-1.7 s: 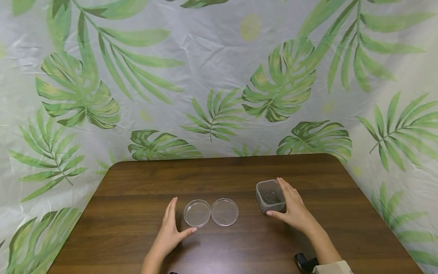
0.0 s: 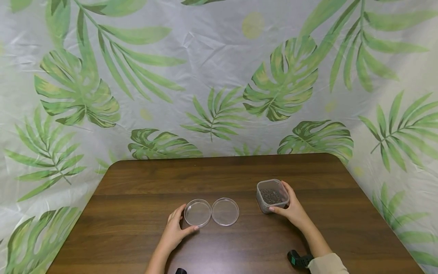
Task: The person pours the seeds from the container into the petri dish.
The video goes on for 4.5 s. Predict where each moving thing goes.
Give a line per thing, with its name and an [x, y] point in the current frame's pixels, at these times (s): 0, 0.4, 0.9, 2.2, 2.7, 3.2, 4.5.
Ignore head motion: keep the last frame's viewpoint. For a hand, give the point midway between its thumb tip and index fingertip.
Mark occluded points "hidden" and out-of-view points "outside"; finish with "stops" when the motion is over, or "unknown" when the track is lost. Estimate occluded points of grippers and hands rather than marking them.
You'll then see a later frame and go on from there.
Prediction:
square clear plastic seed container: [272, 196] [273, 196] [272, 196] [272, 192] [266, 190] [258, 189] [232, 191]
right hand: [279, 193] [279, 193] [278, 193] [276, 191] [270, 190] [262, 189] [236, 190]

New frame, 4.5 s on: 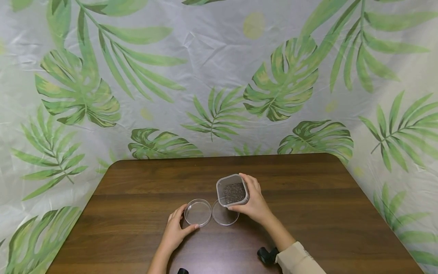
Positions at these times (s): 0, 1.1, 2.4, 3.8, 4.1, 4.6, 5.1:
square clear plastic seed container: [232, 191] [215, 196] [209, 199] stops
right hand: [236, 190] [219, 195] [212, 198] [208, 200] unknown

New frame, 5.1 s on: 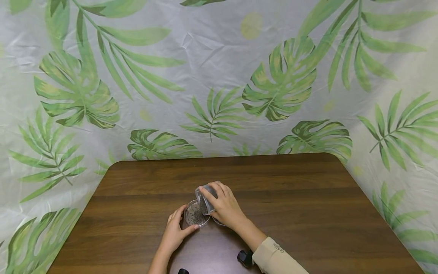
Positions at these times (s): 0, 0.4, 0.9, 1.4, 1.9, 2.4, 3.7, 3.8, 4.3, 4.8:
square clear plastic seed container: [207, 199] [207, 199] [207, 198] [208, 196] [209, 195] [213, 193] [225, 189] [227, 189] [233, 189] [240, 190]
right hand: [207, 201] [208, 200] [210, 198] [213, 195] [215, 193] [218, 192] [231, 189] [232, 189] [238, 189] [246, 190]

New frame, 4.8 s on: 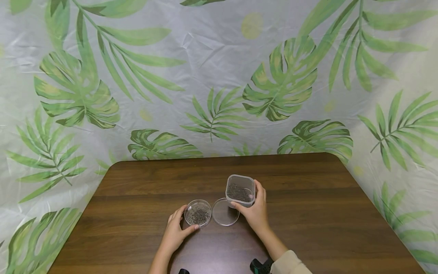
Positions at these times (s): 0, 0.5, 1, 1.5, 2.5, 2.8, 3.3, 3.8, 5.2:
square clear plastic seed container: [241, 190] [247, 193] [252, 194] [256, 195] [263, 194] [266, 194] [269, 193] [272, 191] [274, 192]
right hand: [246, 190] [251, 193] [257, 194] [260, 195] [269, 194] [271, 194] [274, 193] [278, 192] [282, 191]

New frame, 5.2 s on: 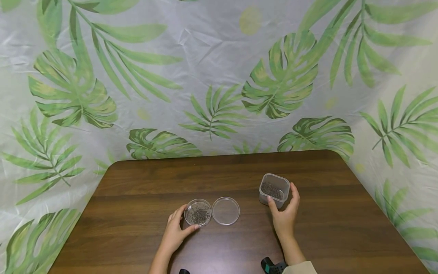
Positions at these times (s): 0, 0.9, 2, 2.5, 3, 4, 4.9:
right hand: [283, 190] [267, 193] [241, 204] [236, 207] [234, 207] stops

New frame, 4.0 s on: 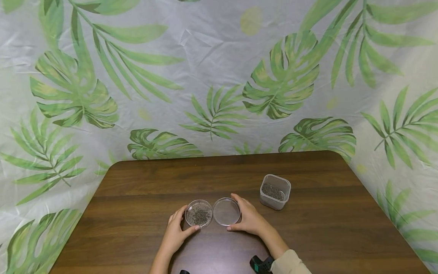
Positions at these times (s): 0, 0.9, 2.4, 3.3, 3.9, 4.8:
clear round petri dish lid: [227, 212] [227, 211] [221, 210] [215, 209] [211, 210] [208, 208]
right hand: [232, 209] [232, 208] [222, 207] [214, 208] [211, 208] [209, 208]

